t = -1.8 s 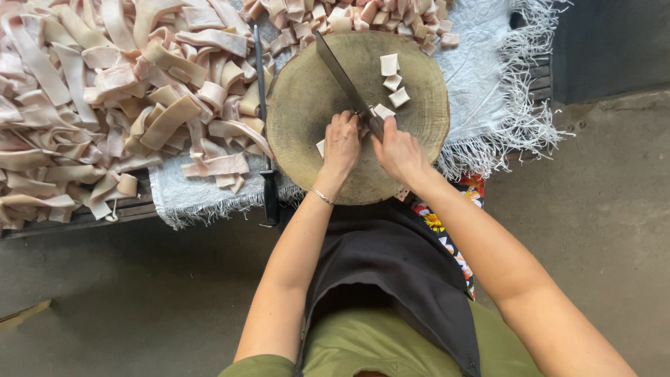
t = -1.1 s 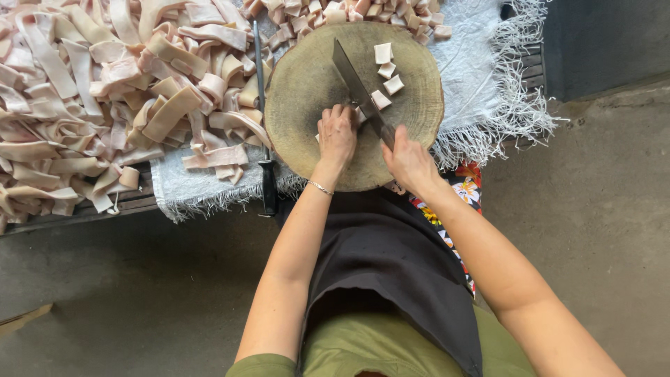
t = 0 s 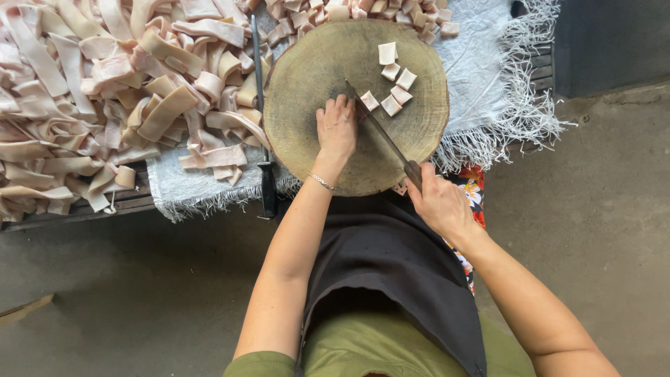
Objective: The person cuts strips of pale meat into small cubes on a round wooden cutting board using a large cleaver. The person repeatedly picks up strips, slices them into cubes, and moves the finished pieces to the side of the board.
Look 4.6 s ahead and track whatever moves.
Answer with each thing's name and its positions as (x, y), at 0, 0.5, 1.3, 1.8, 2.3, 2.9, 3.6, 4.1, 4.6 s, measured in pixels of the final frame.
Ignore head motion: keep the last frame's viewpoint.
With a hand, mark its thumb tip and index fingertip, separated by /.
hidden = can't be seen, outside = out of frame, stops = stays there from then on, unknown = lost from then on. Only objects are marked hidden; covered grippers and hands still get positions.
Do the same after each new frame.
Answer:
large cleaver: (383, 132) (386, 131) (380, 61) (374, 84) (353, 95) (340, 95) (344, 128) (384, 95) (394, 89)
pale meat strip: (215, 158) (215, 158) (215, 158) (215, 158) (215, 158) (215, 158) (215, 158) (215, 160) (234, 121)
bunch of meat cubes: (392, 81) (392, 81) (392, 81) (392, 81) (392, 81) (392, 81) (392, 81) (385, 90) (381, 98)
left hand: (351, 112)/(351, 102) (334, 127)/(328, 122) (332, 126)/(331, 119) (335, 125)/(333, 116) (333, 124)/(331, 118) (336, 119)/(334, 111) (215, 169)/(209, 147) (214, 169)/(205, 145) (235, 135)/(227, 116)
right hand: (408, 181)/(424, 171) (415, 189)/(427, 170) (392, 153)/(412, 134) (395, 145)/(411, 132) (385, 153)/(398, 139) (376, 158)/(392, 143) (383, 181)/(393, 166) (405, 157)/(422, 149) (410, 155)/(427, 146)

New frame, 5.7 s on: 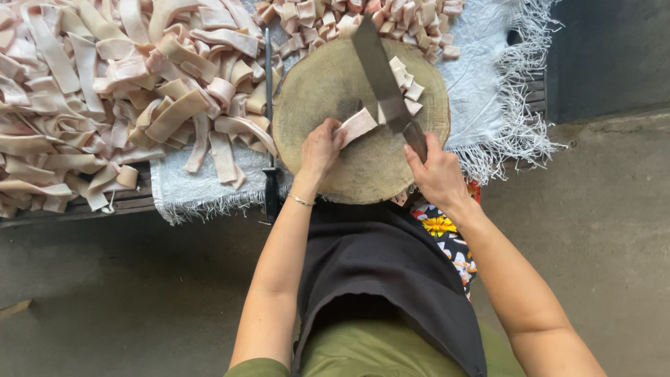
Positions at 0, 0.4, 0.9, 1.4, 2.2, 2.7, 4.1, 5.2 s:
large cleaver: (383, 82) (363, 109) (355, 102) (389, 66) (374, 73) (358, 93) (392, 105) (383, 83)
pale meat strip: (356, 126) (358, 126) (355, 127) (355, 127) (352, 131) (345, 137) hidden hidden
pale meat strip: (223, 158) (223, 158) (223, 158) (223, 158) (223, 158) (223, 158) hidden (352, 134)
left hand: (344, 131)/(338, 127) (347, 132)/(340, 126) (342, 134)/(334, 121) (340, 136)/(334, 125) (335, 133)/(334, 123) (348, 137)/(345, 128) (208, 157)/(204, 153) (334, 138)/(329, 131)
right hand: (407, 148)/(420, 141) (390, 167)/(404, 156) (381, 162)/(398, 149) (402, 146)/(418, 135) (395, 158)/(411, 143) (384, 151)/(398, 141) (411, 166)/(426, 158) (408, 158)/(420, 146)

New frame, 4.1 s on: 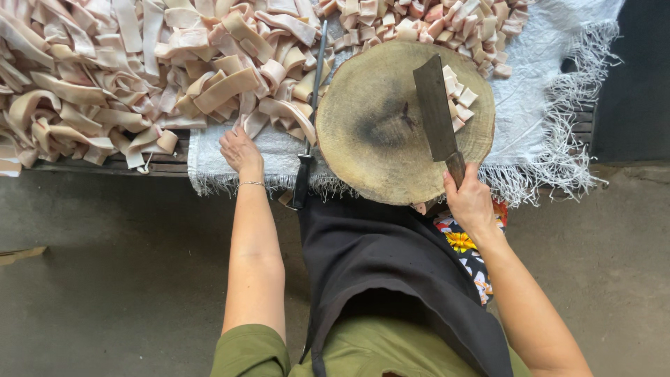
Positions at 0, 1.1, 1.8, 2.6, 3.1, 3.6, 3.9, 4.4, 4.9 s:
large cleaver: (437, 111) (436, 87) (449, 72) (400, 120) (428, 86) (406, 88) (398, 129) (424, 112) (430, 106)
pale meat strip: (254, 124) (254, 124) (254, 124) (254, 124) (254, 124) (254, 124) (254, 124) (249, 133) (334, 127)
bunch of meat cubes: (459, 98) (459, 98) (459, 98) (459, 98) (459, 98) (459, 98) (459, 98) (442, 96) (450, 98)
left hand: (243, 135)/(240, 131) (372, 135)/(368, 128) (374, 134)/(372, 127) (380, 136)/(375, 130) (377, 132)/(376, 127) (375, 134)/(373, 131) (238, 140)/(233, 132) (257, 152)/(245, 150) (315, 116)/(315, 109)
right hand: (445, 173)/(461, 168) (449, 164)/(461, 154) (450, 154)/(465, 150) (418, 179)/(435, 171) (432, 170)/(452, 160) (419, 156)/(430, 152) (432, 193)/(443, 185) (443, 171)/(457, 166) (440, 167)/(456, 163)

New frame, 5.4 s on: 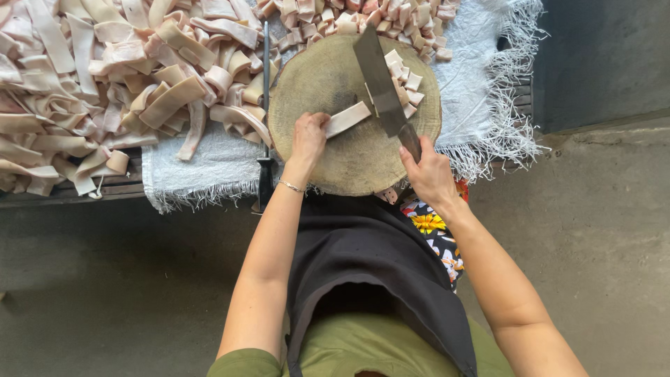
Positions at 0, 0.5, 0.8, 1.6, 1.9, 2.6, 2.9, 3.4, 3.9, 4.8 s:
large cleaver: (381, 84) (366, 98) (379, 60) (348, 112) (366, 67) (357, 71) (345, 140) (391, 103) (386, 101) (392, 54)
curved pale meat strip: (243, 116) (243, 116) (243, 116) (243, 116) (243, 116) (243, 116) (239, 116) (220, 133) (353, 127) (345, 118)
bunch of meat cubes: (404, 83) (404, 83) (404, 83) (404, 83) (404, 83) (404, 83) (404, 83) (399, 82) (393, 73) (393, 73)
left hand: (323, 120)/(327, 115) (325, 123)/(328, 118) (332, 124)/(330, 120) (333, 124)/(332, 119) (329, 119)/(332, 116) (282, 119)/(279, 112) (247, 120)/(238, 122) (224, 128)/(232, 127) (332, 130)/(323, 132) (331, 129)/(323, 130)
right hand: (401, 148)/(413, 142) (390, 150)/(404, 145) (391, 139)/(402, 132) (375, 168)/(390, 158) (386, 142)/(399, 132) (382, 144)/(392, 138) (382, 187)/(393, 176) (411, 159)/(423, 154) (407, 157)/(418, 150) (403, 130)/(419, 125)

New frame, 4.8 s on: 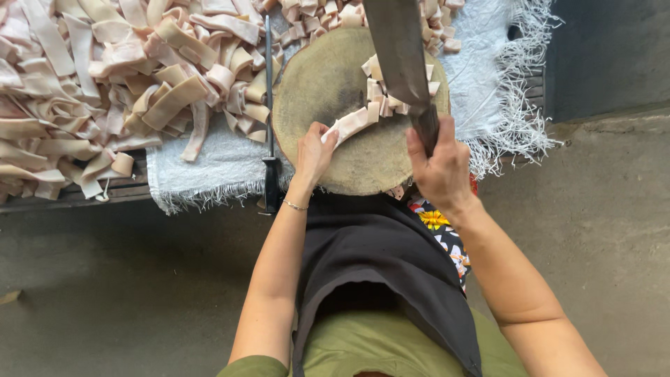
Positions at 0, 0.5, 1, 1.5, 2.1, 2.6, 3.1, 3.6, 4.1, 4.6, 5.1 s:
large cleaver: (400, 54) (386, 64) (366, 92) (352, 111) (353, 111) (383, 64) (369, 62) (340, 104) (462, 64) (424, 25) outside
curved pale meat strip: (351, 123) (349, 125) (344, 129) (342, 132) (347, 130) (354, 128) (351, 132) (341, 136) hidden hidden hidden
bunch of meat cubes: (396, 88) (396, 88) (396, 88) (396, 88) (396, 88) (396, 88) (396, 88) (396, 88) (396, 88) outside hidden
left hand: (335, 130)/(327, 130) (340, 127)/(331, 128) (327, 136)/(321, 132) (329, 132)/(324, 130) (337, 129)/(333, 127) (344, 131)/(337, 125) (339, 126)/(337, 119) (342, 136)/(338, 124) (371, 135)/(336, 101) (400, 59)/(377, 13) (341, 29)/(342, 23)
right hand: (412, 134)/(429, 129) (407, 140)/(418, 135) (393, 150)/(405, 145) (379, 165)/(395, 154) (379, 165)/(395, 155) (396, 146)/(412, 138) (396, 145)/(409, 132) (369, 158)/(384, 149) (453, 138)/(469, 135) (411, 98)/(425, 92) (451, 89)/(457, 89)

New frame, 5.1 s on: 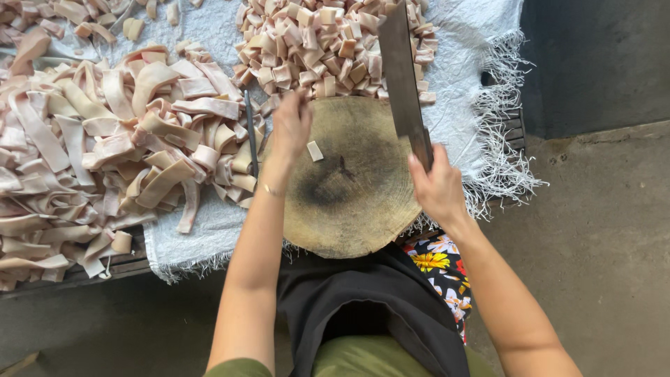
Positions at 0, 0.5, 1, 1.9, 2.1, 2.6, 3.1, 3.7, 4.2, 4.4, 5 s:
large cleaver: (401, 75) (405, 158) (401, 161) (395, 173) (400, 167) (380, 143) (381, 138) (353, 150) (367, 141) (383, 133) (378, 140)
long pale meat strip: hidden hidden hidden (321, 208) (349, 196) (342, 195) (343, 186) (336, 188) (336, 189) (337, 189) (340, 186)
left hand: (308, 105)/(309, 99) (309, 101)/(299, 80) (248, 187)/(250, 172) (300, 211)/(300, 196) (319, 203)/(316, 195) (316, 214)/(310, 206) (316, 205)/(311, 199) (306, 209)/(301, 204) (308, 209)/(303, 204) (307, 209)/(303, 204) (311, 207)/(308, 201)
right hand: (412, 159)/(420, 155) (415, 220)/(428, 213) (414, 223)/(428, 213) (411, 237)/(423, 224) (412, 229)/(427, 219) (394, 233)/(410, 217) (397, 211)/(410, 197) (376, 219)/(389, 204) (388, 205)/(398, 196) (396, 206)/(409, 200) (388, 210)/(404, 200)

